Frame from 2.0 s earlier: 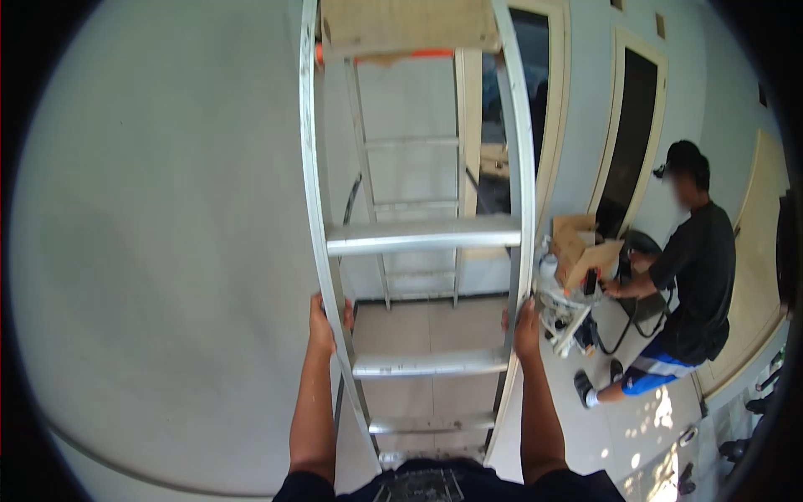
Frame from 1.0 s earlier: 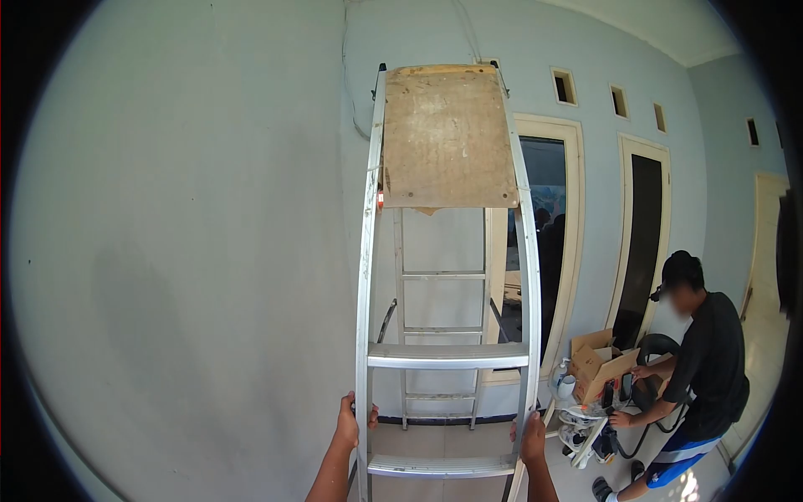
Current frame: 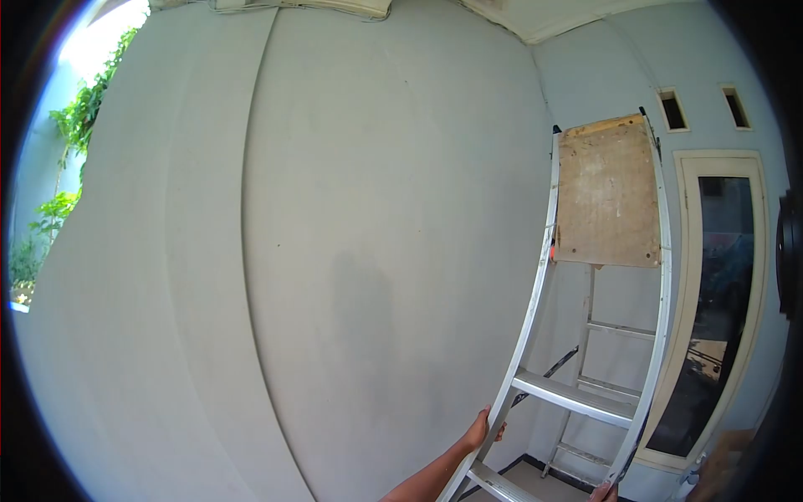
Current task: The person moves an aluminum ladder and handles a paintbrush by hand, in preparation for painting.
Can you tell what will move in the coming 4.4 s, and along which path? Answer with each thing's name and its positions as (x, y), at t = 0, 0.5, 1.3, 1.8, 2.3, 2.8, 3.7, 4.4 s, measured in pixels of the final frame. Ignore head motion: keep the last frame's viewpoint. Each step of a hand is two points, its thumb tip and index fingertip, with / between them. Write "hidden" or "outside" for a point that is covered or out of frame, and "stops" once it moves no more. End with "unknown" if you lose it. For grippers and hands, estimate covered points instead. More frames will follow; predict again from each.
aluminum stepladder with plywood panel: (573, 399) (573, 399) (573, 399) (586, 400) (585, 401) (579, 406) (546, 418) (555, 403)
left hand: (487, 403)/(506, 420) (490, 406)/(500, 424) (493, 409)/(504, 426) (471, 461)/(472, 462) (470, 459)/(467, 460) (470, 460)/(467, 465) outside outside
right hand: (608, 479)/(606, 479) (600, 481)/(603, 478) (605, 483)/(613, 473) outside/(597, 501) outside/(601, 499) outside/(592, 499) (577, 486)/(564, 492) (619, 387)/(586, 410)

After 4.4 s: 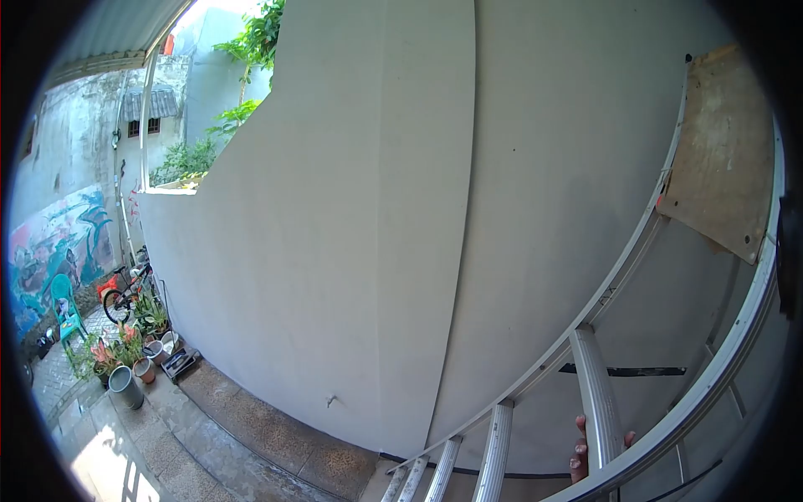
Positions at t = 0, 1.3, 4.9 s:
aluminum stepladder with plywood panel: (598, 395) (522, 448) (440, 406)
left hand: (421, 489)/(415, 488) outside (278, 456)/(283, 465)
right hand: (638, 425)/(587, 414) (567, 425)/(552, 422) (297, 492)/(247, 467)

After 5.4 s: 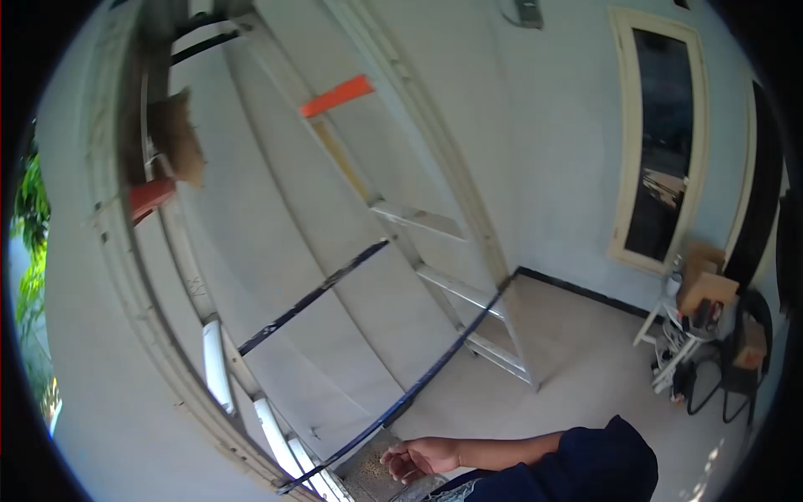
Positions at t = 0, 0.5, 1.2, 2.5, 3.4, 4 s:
small gray paint cup: (674, 284) (674, 284) (674, 284) (673, 286) (671, 275) (661, 306)
paintbrush with orange handle: hidden (674, 309) (674, 309) (672, 304) (664, 308) (658, 339)

